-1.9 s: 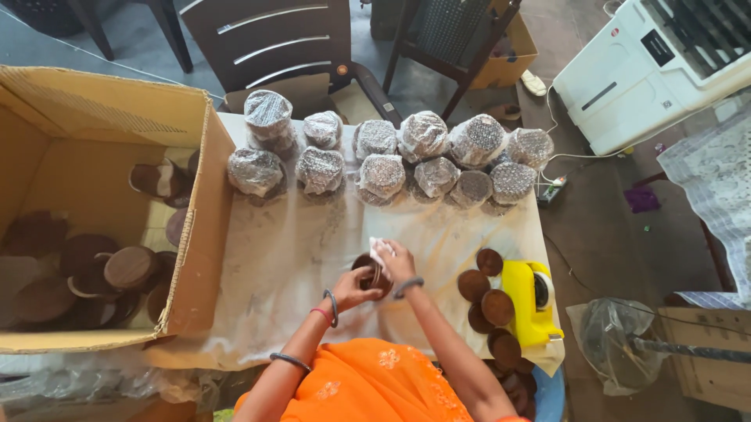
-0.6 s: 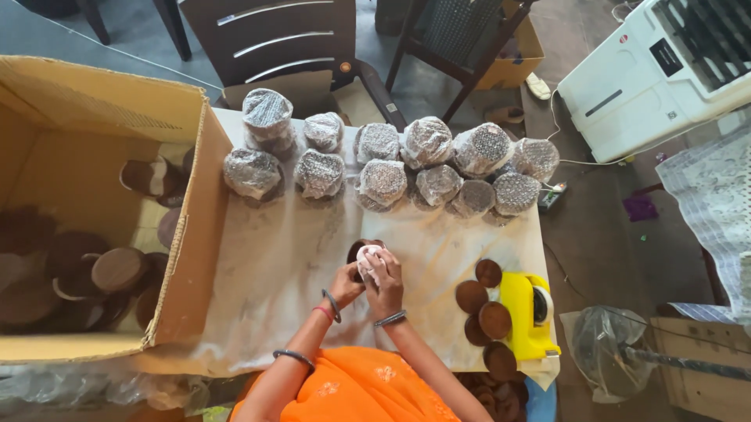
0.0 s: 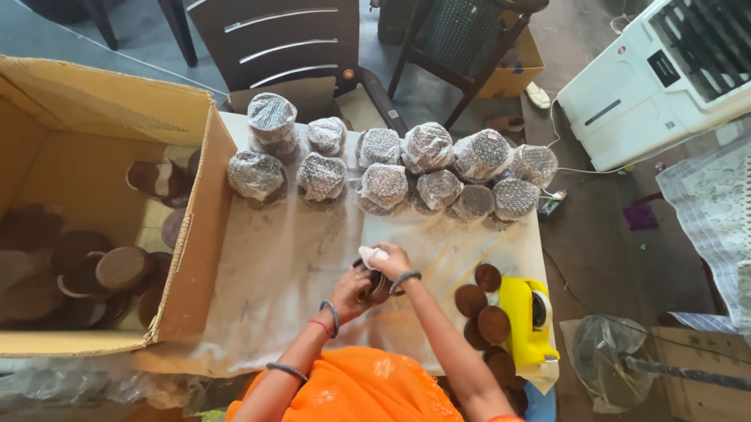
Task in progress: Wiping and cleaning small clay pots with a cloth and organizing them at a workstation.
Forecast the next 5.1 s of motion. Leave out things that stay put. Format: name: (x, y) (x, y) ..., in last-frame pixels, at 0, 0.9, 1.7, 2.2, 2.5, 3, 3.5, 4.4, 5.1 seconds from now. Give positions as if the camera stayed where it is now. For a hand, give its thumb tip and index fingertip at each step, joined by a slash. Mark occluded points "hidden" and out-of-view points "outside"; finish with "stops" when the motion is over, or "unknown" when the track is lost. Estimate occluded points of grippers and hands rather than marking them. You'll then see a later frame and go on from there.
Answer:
small brown clay pot: (372, 281) (345, 263) (357, 261) (346, 276) (346, 269) (355, 258) (351, 267) (347, 265) (359, 283)
pale pink wiping cloth: (371, 256) (347, 256) (363, 260) (373, 262) (365, 261) (352, 258) (355, 278) (362, 270) (365, 253)
left hand: (375, 301)/(372, 289) (326, 251)/(344, 238) (340, 240)/(365, 244) (336, 247)/(355, 252) (335, 251)/(351, 240) (339, 250)/(351, 230) (332, 244)/(353, 234) (337, 255)/(345, 230) (348, 252)/(367, 257)
right hand: (369, 266)/(369, 253) (343, 271)/(351, 247) (343, 287)/(352, 264) (364, 292)/(354, 286) (361, 288)/(357, 278) (357, 267)/(356, 249) (342, 288)/(352, 267) (352, 294)/(346, 280) (368, 259)/(365, 247)

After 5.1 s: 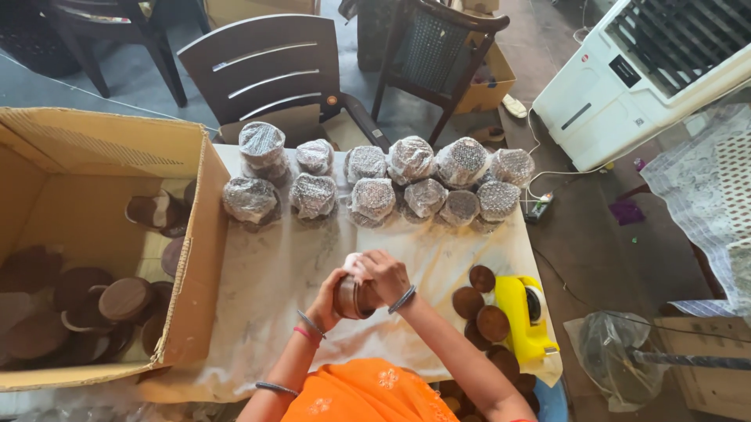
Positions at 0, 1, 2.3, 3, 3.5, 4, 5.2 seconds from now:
small brown clay pot: (353, 297) (341, 273) (350, 288) (352, 283) (358, 273) (358, 272) (348, 280)
pale pink wiping cloth: (356, 266) (388, 262) (360, 280) hidden hidden hidden hidden
left hand: (340, 268)/(359, 272) (317, 255)/(335, 246) (333, 269)/(351, 257) (335, 262)/(356, 255) (343, 268)/(351, 248) (342, 264)/(352, 246) (334, 265)/(351, 252)
right hand: (359, 272)/(355, 260) (377, 267)/(387, 258) (359, 285)/(363, 277) (358, 297)/(354, 278) (360, 274)/(355, 263) (353, 282)/(352, 269) (341, 313)/(348, 279)

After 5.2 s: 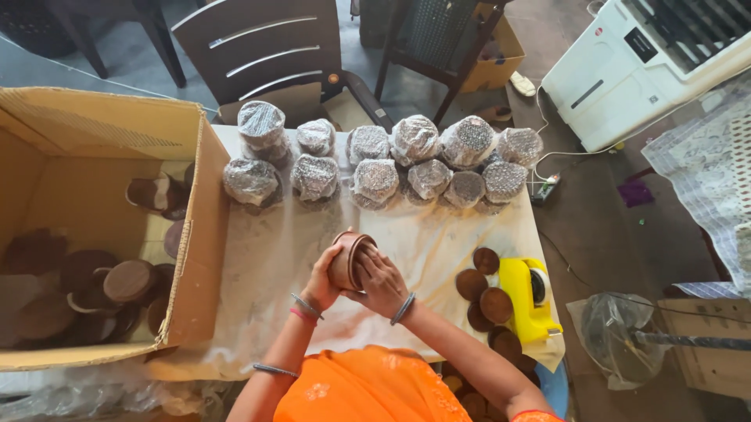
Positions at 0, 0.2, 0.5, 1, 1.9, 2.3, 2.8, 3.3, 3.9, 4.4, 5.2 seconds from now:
small brown clay pot: (351, 260) (354, 259) (355, 256) (347, 263) (366, 268) (364, 271) (340, 260) (346, 272) (339, 265) (350, 282) (361, 273)
pale pink wiping cloth: hidden hidden (377, 248) (371, 265) (384, 246) (379, 244) (358, 256) (362, 266) (387, 250) (349, 262) (371, 260)
left hand: (337, 245)/(354, 232) (343, 251)/(350, 227) (348, 254)/(348, 221) (333, 238)/(353, 242) (361, 260)/(362, 233) (358, 252)/(371, 243) (328, 245)/(344, 234) (348, 266)/(351, 236) (321, 244)/(340, 243) (336, 254)/(350, 250) (355, 262)/(357, 239)
right hand: (344, 292)/(351, 259) (338, 285)/(354, 255) (373, 264)/(372, 260) (382, 277)/(372, 263) (375, 259)/(377, 253) (374, 247)/(379, 244) (363, 261)/(372, 238) (348, 300)/(349, 281) (397, 262)/(400, 247) (360, 278)/(348, 253) (366, 264)/(377, 260)

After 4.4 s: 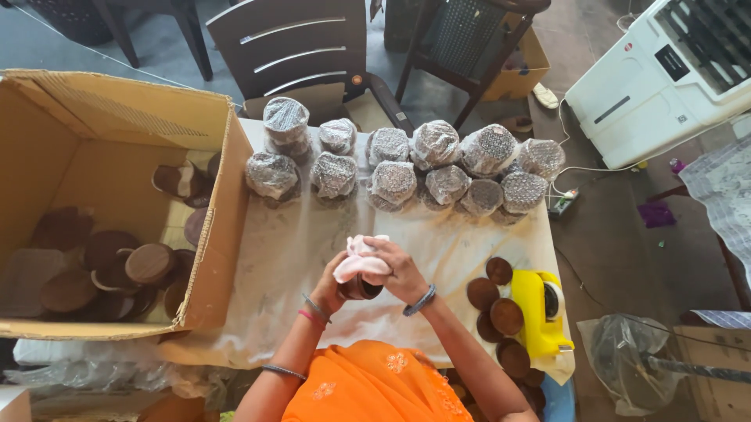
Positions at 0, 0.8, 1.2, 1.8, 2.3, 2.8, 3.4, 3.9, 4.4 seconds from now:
small brown clay pot: (360, 281) (371, 273) (374, 271) (373, 270) (374, 273) (363, 265) (366, 273) (362, 274) (359, 268)
pale pink wiping cloth: (360, 260) (382, 260) (392, 260) (390, 260) (390, 263) (391, 250) (374, 275) (367, 278) (371, 267)
left hand: (347, 253)/(362, 249) (366, 262)/(368, 239) (367, 259)/(378, 250) (367, 253)/(376, 239) (367, 251)/(380, 245) (343, 245)/(368, 248) (355, 257)/(374, 256) (346, 250)/(369, 255) (341, 247)/(366, 248)
right hand: (370, 277)/(360, 252) (376, 264)/(388, 261) (385, 259)/(393, 258) (389, 257)/(389, 249) (384, 260)/(397, 253) (394, 255)/(411, 236) (379, 275)/(374, 265) (365, 285)/(364, 281) (391, 271)/(389, 250)

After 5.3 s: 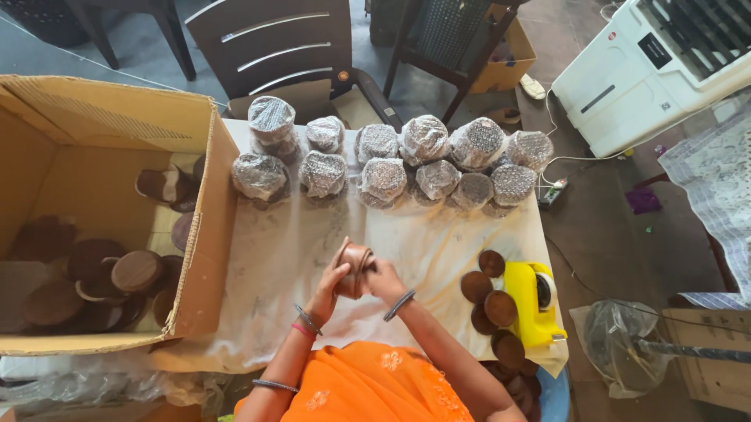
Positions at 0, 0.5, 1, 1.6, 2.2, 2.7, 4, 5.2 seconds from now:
small brown clay pot: (353, 270) (353, 272) (351, 270) (358, 264) (358, 266) (352, 275) (362, 259) (356, 253)
pale pink wiping cloth: (365, 276) (365, 280) (365, 276) (373, 266) (378, 283) (355, 246) (384, 267) (398, 266)
left hand: (345, 264)/(349, 240) (340, 248)/(357, 245) (332, 245)/(354, 241) (344, 251)/(357, 235) (356, 269)/(356, 231) (339, 248)/(360, 245) (365, 259)/(359, 248) (353, 256)/(357, 251)
right hand: (360, 275)/(358, 274) (360, 285)/(354, 277) (361, 277)/(357, 269) (366, 272)/(363, 255) (373, 268)/(367, 275) (371, 266)/(362, 254) (382, 268)/(392, 255) (401, 270)/(403, 256)

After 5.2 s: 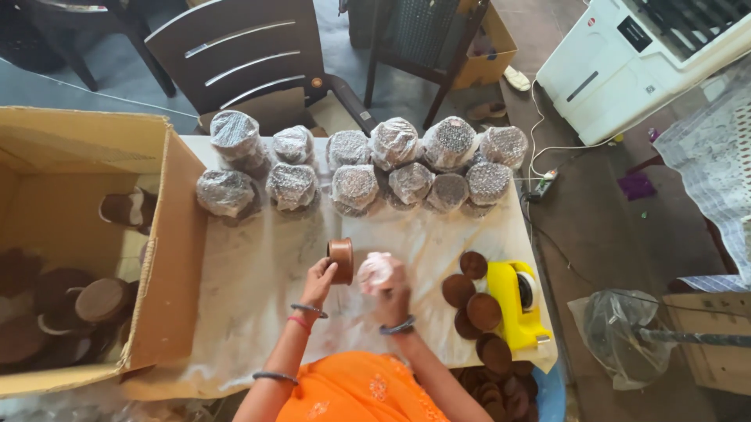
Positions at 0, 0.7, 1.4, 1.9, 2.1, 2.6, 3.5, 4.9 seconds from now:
small brown clay pot: (340, 260) (340, 279) (351, 290) (366, 285) (356, 277) (354, 301) (344, 295) (353, 266)
pale pink wiping cloth: (378, 273) (334, 250) (365, 266) (379, 273) (381, 277) (360, 273) (351, 301) (420, 291)
left hand: (336, 264)/(341, 259) (335, 292)/(339, 285) (358, 302)/(359, 295) (360, 304)/(369, 286) (337, 272)/(343, 256) (345, 269)/(364, 271) (333, 277)/(350, 269) (363, 307)/(368, 300)
right hand: (381, 276)/(382, 262) (336, 245)/(336, 242) (364, 271)/(379, 258) (374, 269)/(375, 260) (382, 273)/(382, 269) (357, 286)/(357, 267) (348, 305)/(345, 287) (452, 331)/(466, 316)

